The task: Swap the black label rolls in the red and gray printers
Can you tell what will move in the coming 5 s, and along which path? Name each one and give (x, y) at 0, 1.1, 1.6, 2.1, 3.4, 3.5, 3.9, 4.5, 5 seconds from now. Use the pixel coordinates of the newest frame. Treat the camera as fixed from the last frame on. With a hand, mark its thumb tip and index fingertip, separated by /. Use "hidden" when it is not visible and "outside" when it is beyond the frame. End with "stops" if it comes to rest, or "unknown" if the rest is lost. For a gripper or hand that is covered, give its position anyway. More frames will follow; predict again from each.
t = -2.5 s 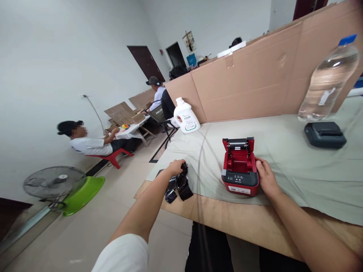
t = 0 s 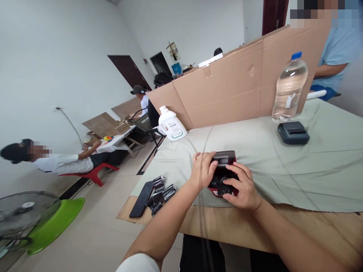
red and black label printer: (223, 172) (222, 174) (224, 175) (223, 175) (181, 147) (179, 146) stops
gray label printer: (293, 133) (293, 133) (293, 133) (293, 133) (293, 133) (293, 133) (293, 133) (288, 129) (246, 140)
left hand: (216, 161)/(218, 154) (207, 176)/(212, 179) (205, 174)/(207, 178) (203, 172)/(207, 168) unknown
right hand: (222, 195)/(224, 184) (224, 186)/(225, 173) (243, 171)/(237, 165) (239, 164)/(235, 167) (222, 178)/(220, 176) (223, 176)/(220, 177) (224, 178)/(223, 182) (278, 135)/(292, 124) (247, 147)/(253, 135)

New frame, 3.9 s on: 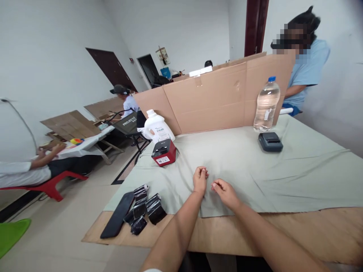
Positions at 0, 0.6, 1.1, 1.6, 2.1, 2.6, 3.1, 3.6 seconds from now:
gray label printer: (270, 141) (267, 138) (233, 148) (206, 169) (214, 172) (215, 173) (219, 177) (219, 182)
left hand: (204, 168)/(205, 169) (206, 169)/(205, 170) (208, 169)/(207, 167) (205, 172)/(199, 160) (206, 173)/(205, 161) (206, 171)/(206, 162) (208, 174)/(209, 164) (208, 178)/(212, 168)
right hand: (213, 185)/(211, 189) (259, 143)/(270, 134) (233, 154)/(239, 143) (214, 167)/(218, 156) (214, 170)/(219, 160) (216, 173)/(217, 162) (224, 164)/(223, 165) (224, 163)/(227, 172)

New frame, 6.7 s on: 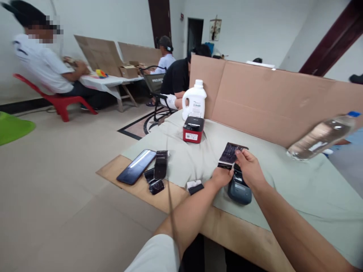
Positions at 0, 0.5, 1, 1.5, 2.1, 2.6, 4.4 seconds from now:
gray label printer: (240, 189) (240, 187) (240, 186) (241, 187) (241, 187) (245, 195) (315, 179)
black label roll: (228, 159) (251, 167) (246, 174) (244, 183) hidden hidden hidden
left hand: (234, 171)/(232, 169) (233, 169)/(234, 172) (233, 169)/(233, 171) (234, 167)/(233, 159) (238, 169)/(237, 165) (250, 186)/(248, 173) (245, 179)/(241, 177)
right hand: (235, 151)/(233, 156) (261, 158)/(257, 162) (255, 164)/(251, 168) (260, 197)/(251, 192) (258, 184)/(254, 181) (255, 189)/(255, 179) (323, 183)/(324, 181)

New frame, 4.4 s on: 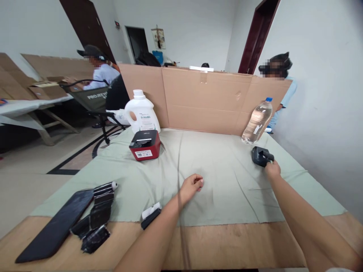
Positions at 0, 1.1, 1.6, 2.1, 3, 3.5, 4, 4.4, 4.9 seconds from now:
red and black label printer: (145, 145) (147, 144) (174, 152) (207, 184) (207, 189) stops
black label roll: hidden hidden hidden hidden (213, 186) (213, 186) (212, 185) (205, 176) (125, 206)
left hand: (205, 181)/(203, 180) (157, 146)/(140, 141) (176, 150)/(163, 144) (217, 206)/(203, 186) (192, 191)/(190, 172) (193, 178)/(192, 169) (211, 181)/(208, 175) (201, 180)/(198, 170) (125, 207)/(132, 196)
right hand: (267, 158)/(268, 156) (206, 190)/(203, 188) (207, 186)/(205, 183) (224, 181)/(219, 170) (222, 184)/(223, 169) (228, 178)/(221, 169) (228, 178)/(220, 171) stops

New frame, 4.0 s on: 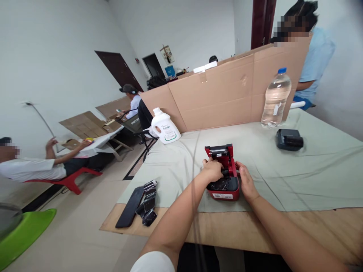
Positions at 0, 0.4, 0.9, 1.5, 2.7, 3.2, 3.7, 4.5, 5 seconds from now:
black label roll: (150, 188) (150, 188) hidden hidden (223, 172) (222, 175) hidden hidden hidden
black label roll: (223, 175) (209, 166) (162, 194) stops
left hand: (225, 172)/(220, 167) (211, 171)/(208, 163) (163, 197)/(166, 189) unknown
right hand: (242, 167)/(235, 162) (241, 167)/(234, 163) (238, 167)/(233, 164) (238, 167)/(233, 164) (238, 166)/(233, 164) (232, 183)/(226, 176) (227, 189)/(226, 178) (229, 186)/(228, 173) (239, 170)/(233, 167)

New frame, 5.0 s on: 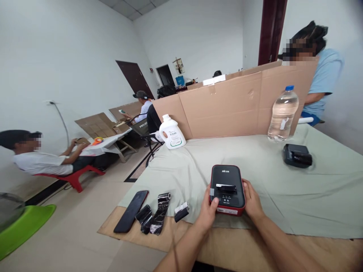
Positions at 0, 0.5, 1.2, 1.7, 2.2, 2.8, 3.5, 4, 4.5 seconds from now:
red and black label printer: (227, 189) (189, 153) (178, 152) stops
gray label printer: (297, 155) (297, 155) (297, 155) (297, 155) (278, 152) (226, 181) (233, 184) (233, 184) (235, 195)
left hand: (216, 197)/(215, 183) (179, 152)/(183, 152) (193, 158)/(192, 156) (219, 178)/(220, 179) (223, 179)/(223, 178) (226, 186)/(218, 167) (223, 182)/(223, 170) (223, 181)/(223, 170) (225, 184)/(227, 177)
right hand: (244, 183)/(238, 179) (228, 193)/(227, 187) (228, 193)/(225, 191) (259, 163)/(261, 156) (269, 157)/(284, 150) (237, 175)/(239, 167) (235, 178)/(237, 168) (238, 182)/(235, 169) unknown

